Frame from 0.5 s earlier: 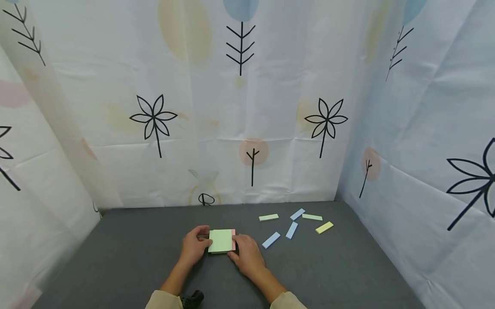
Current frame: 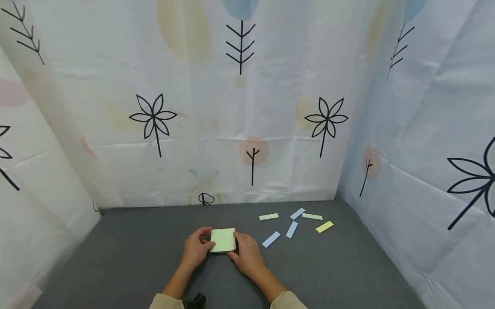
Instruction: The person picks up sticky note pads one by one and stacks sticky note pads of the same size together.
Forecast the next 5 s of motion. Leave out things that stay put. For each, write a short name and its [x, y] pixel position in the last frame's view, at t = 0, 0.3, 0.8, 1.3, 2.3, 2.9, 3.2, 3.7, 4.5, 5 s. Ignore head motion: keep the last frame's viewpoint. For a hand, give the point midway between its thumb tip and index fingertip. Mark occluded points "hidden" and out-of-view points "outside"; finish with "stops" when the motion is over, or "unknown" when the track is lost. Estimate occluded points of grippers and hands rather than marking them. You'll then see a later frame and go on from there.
left hand: [211, 238] [211, 238] [213, 237] [213, 237] [213, 246] stops

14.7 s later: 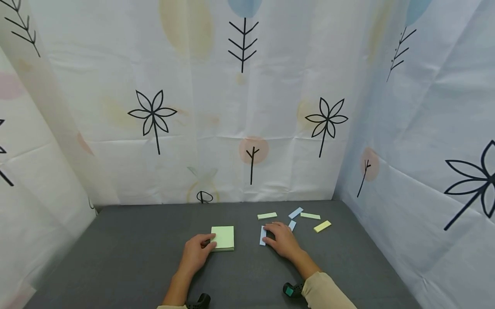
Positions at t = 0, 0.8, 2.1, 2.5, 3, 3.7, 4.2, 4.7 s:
left hand: [213, 241] [213, 240] [236, 235] [252, 239] [263, 245] stops
right hand: [263, 235] [261, 236] [278, 236] [279, 236] [277, 228] [277, 226] [277, 226] [275, 223]

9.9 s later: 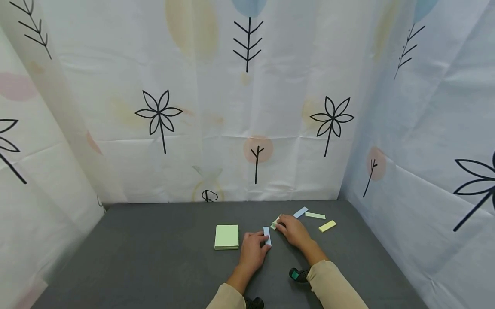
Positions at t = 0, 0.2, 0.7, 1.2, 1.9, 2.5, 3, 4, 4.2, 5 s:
narrow green sticky note pad: [277, 222] [277, 222] [276, 222] [277, 222] [274, 221] [273, 222] [270, 229] [268, 233] stops

